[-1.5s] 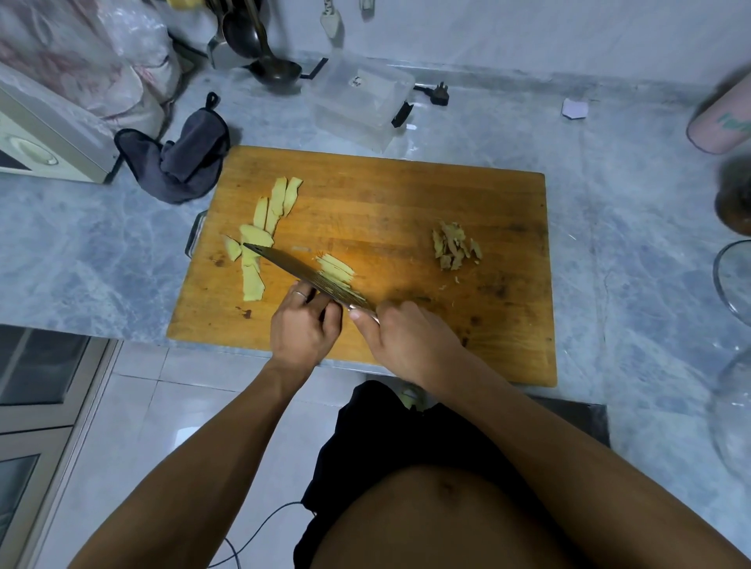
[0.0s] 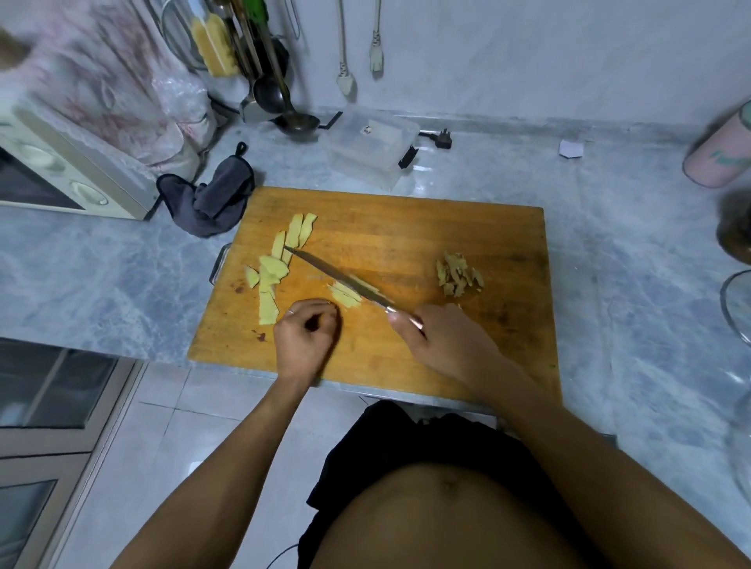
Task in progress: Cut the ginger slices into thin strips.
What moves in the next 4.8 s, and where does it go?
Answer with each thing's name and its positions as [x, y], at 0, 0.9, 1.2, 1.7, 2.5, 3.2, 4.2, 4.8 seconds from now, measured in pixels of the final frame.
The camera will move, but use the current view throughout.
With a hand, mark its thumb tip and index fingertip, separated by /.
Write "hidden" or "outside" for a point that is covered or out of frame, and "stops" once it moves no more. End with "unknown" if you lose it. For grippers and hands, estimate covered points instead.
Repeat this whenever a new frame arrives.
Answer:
patterned steel cleaver: [349, 282] [379, 316] [384, 314] [374, 319] [356, 324] [375, 245] [364, 235] [392, 209]
bunch of thin ginger strips: [350, 293] [371, 272] [352, 285] [360, 280] [339, 286] [351, 294] [342, 297] [362, 227]
left hand: [328, 317]/[335, 310] [370, 273]/[371, 273] [320, 249]/[325, 251] [356, 282]/[358, 281] [322, 266]/[326, 267] [368, 295]/[360, 262] [334, 308]/[338, 292] [350, 232]/[357, 226]
right hand: [389, 313]/[420, 340] [422, 351]/[448, 327] [425, 344]/[455, 324] [417, 351]/[450, 332] [399, 347]/[425, 331] [412, 281]/[427, 318] [396, 270]/[409, 311] [422, 243]/[436, 288]

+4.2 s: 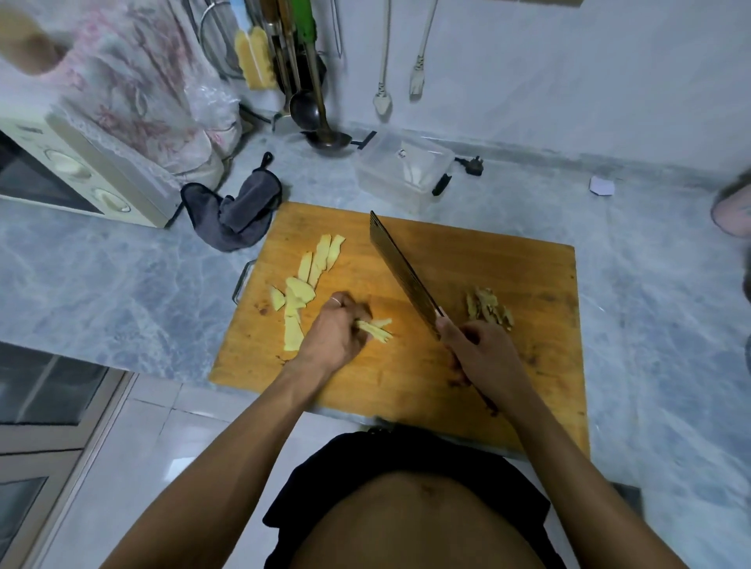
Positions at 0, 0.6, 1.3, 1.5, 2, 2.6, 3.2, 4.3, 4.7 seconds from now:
patterned steel cleaver: [406, 275] [436, 249] [423, 246] [415, 251] [358, 281] [377, 292] [384, 295] [374, 310] [377, 308]
bunch of thin ginger strips: [372, 328] [394, 259] [393, 247] stops
broad ginger slice: [292, 336] [292, 336] [292, 336] [292, 336] [293, 322] [319, 332] [337, 335] stops
small triangular ginger slice: [277, 298] [277, 298] [277, 298] [277, 298] [277, 298] [277, 298] hidden [270, 302] [315, 330]
left hand: [362, 338]/[367, 321] [381, 260]/[388, 253] [373, 258]/[385, 253] [367, 269]/[378, 264] [303, 327]/[283, 323] [323, 334]/[316, 332] [301, 288]/[285, 277] [271, 309]/[268, 299] [310, 335]/[319, 326]
right hand: [439, 315]/[447, 354] [467, 289]/[475, 332] [454, 286]/[457, 325] [447, 289]/[451, 330] [394, 312]/[411, 352] [414, 326]/[425, 364] [419, 331]/[428, 370] [409, 344]/[420, 382] [412, 342]/[418, 379]

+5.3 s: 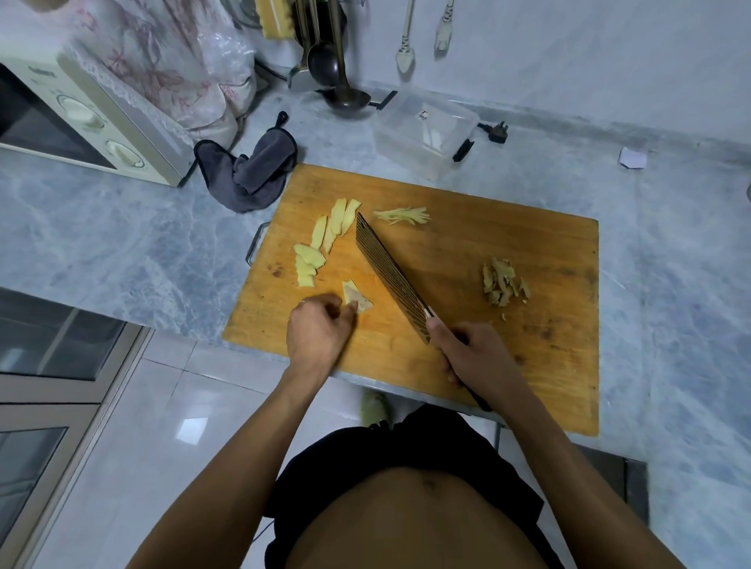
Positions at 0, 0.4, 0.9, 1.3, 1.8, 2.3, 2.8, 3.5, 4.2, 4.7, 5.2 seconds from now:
patterned steel cleaver: [394, 279] [388, 292] [392, 289] [382, 293] [393, 286] [391, 301] [387, 301] [388, 299] [384, 301] [395, 306] [392, 305]
broad ginger slice: [353, 293] [368, 296] [369, 296] [373, 300] [386, 299] [390, 295] stops
small triangular ginger slice: [360, 302] [373, 299] [373, 300] [378, 302] [386, 301] hidden hidden hidden hidden hidden hidden
left hand: [353, 301]/[345, 308] [367, 309]/[367, 309] [371, 309]/[369, 314] [363, 313]/[368, 304] [375, 312]/[381, 299] [383, 314]/[385, 306] [380, 314]/[382, 309] [380, 314]/[382, 307] [380, 316]/[380, 313] stops
right hand: [428, 315]/[436, 356] [429, 329]/[444, 370] [433, 318]/[453, 355] [431, 325]/[463, 355] [440, 298]/[465, 338] [430, 319]/[468, 354] [424, 322]/[459, 355] [425, 322]/[456, 347] [420, 328]/[435, 341] [431, 333]/[459, 355] [429, 331]/[441, 344]

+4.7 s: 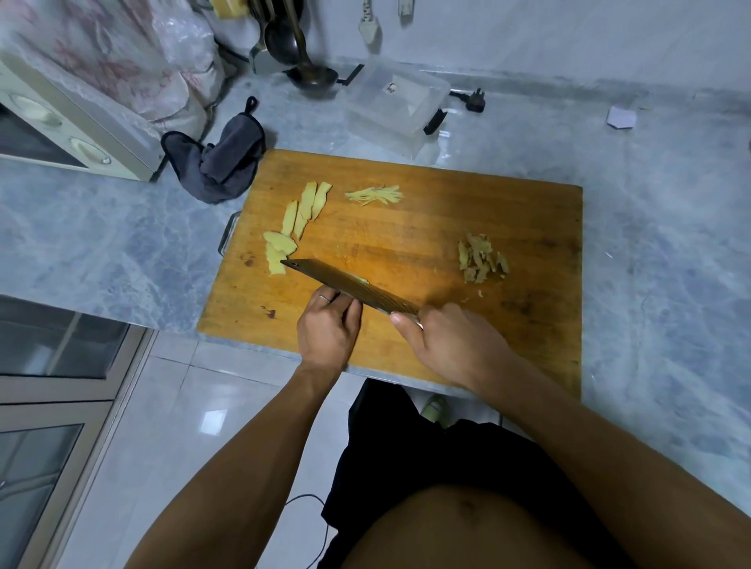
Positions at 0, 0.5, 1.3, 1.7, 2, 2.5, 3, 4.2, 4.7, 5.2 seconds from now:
patterned steel cleaver: [354, 287] [353, 286] [348, 289] [348, 287] [346, 284] [337, 285] [340, 286] [336, 286] [330, 285] [339, 285]
left hand: [352, 302]/[354, 297] [353, 298]/[353, 298] [353, 301]/[350, 306] [351, 301]/[353, 301] [352, 301]/[353, 300] [351, 302]/[351, 306] [351, 300]/[351, 304] [349, 302]/[351, 300] [348, 305]/[347, 312] [348, 300]/[350, 307]
right hand: [392, 312]/[425, 335] [390, 311]/[409, 324] [382, 314]/[412, 328] [383, 311]/[411, 333] [381, 307]/[416, 335] [372, 311]/[393, 326] [376, 309]/[406, 338] [369, 308]/[405, 344] [363, 312]/[379, 325] [374, 309]/[414, 345]

